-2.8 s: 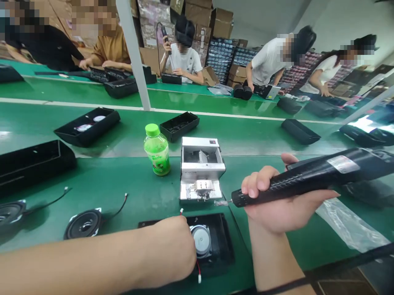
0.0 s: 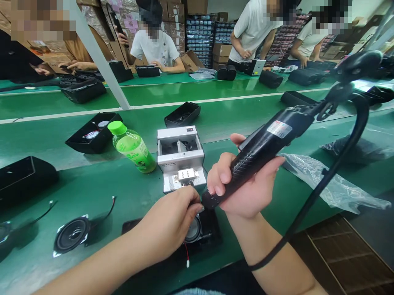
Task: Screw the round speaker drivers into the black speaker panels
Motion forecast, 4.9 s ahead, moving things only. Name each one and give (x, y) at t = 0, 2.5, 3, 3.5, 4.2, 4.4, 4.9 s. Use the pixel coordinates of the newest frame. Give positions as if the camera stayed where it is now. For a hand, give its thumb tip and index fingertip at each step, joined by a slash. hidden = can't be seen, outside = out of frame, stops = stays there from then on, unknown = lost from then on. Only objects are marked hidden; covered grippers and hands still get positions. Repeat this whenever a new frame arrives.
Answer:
black electric screwdriver: (262, 149) hidden hidden (147, 263) outside (152, 272) (174, 157)
black speaker panel: (179, 235) (161, 244) (156, 245) (151, 247) (155, 250) (158, 246) (154, 239)
left hand: (197, 202)/(195, 210) (158, 250)/(166, 235) (160, 245)/(161, 244) (159, 246)/(159, 249) (157, 247)/(166, 242) (160, 252)/(162, 244) (166, 248)/(158, 216)

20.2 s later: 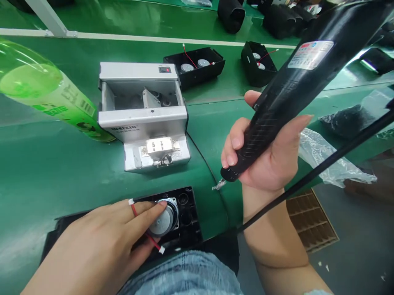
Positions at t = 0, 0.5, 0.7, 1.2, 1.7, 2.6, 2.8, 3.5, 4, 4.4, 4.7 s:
black electric screwdriver: (292, 86) (274, 99) (269, 103) hidden hidden hidden hidden hidden hidden hidden hidden
black speaker panel: (139, 229) (138, 227) (138, 229) (136, 233) (147, 231) (138, 231) (136, 232) (139, 229) (141, 226) (143, 228) (145, 228)
round speaker driver: (163, 218) (161, 219) (162, 219) (168, 218) (170, 221) (168, 218) (168, 218) (170, 216) (171, 217) stops
left hand: (140, 227)/(162, 204) (141, 228)/(160, 207) (144, 230)/(161, 205) (151, 232)/(168, 207) (161, 233)/(167, 214) (157, 230)/(165, 215) (156, 230)/(167, 213) (160, 228)/(168, 210) (159, 230)/(169, 210) (159, 233)/(169, 213) (162, 231)/(170, 211)
right hand: (338, 106)/(251, 94) (292, 111)/(240, 102) (291, 110)/(238, 102) unknown

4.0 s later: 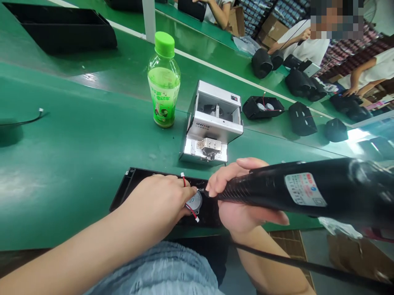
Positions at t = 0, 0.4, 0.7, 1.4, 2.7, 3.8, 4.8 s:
black electric screwdriver: (289, 188) (341, 129) (315, 82) (333, 242) (271, 271) hidden hidden
left hand: (184, 207)/(193, 195) (183, 209)/(192, 197) (185, 209)/(193, 197) (186, 207)/(193, 193) (189, 209)/(192, 197) (185, 211)/(195, 201) (187, 236)/(197, 214)

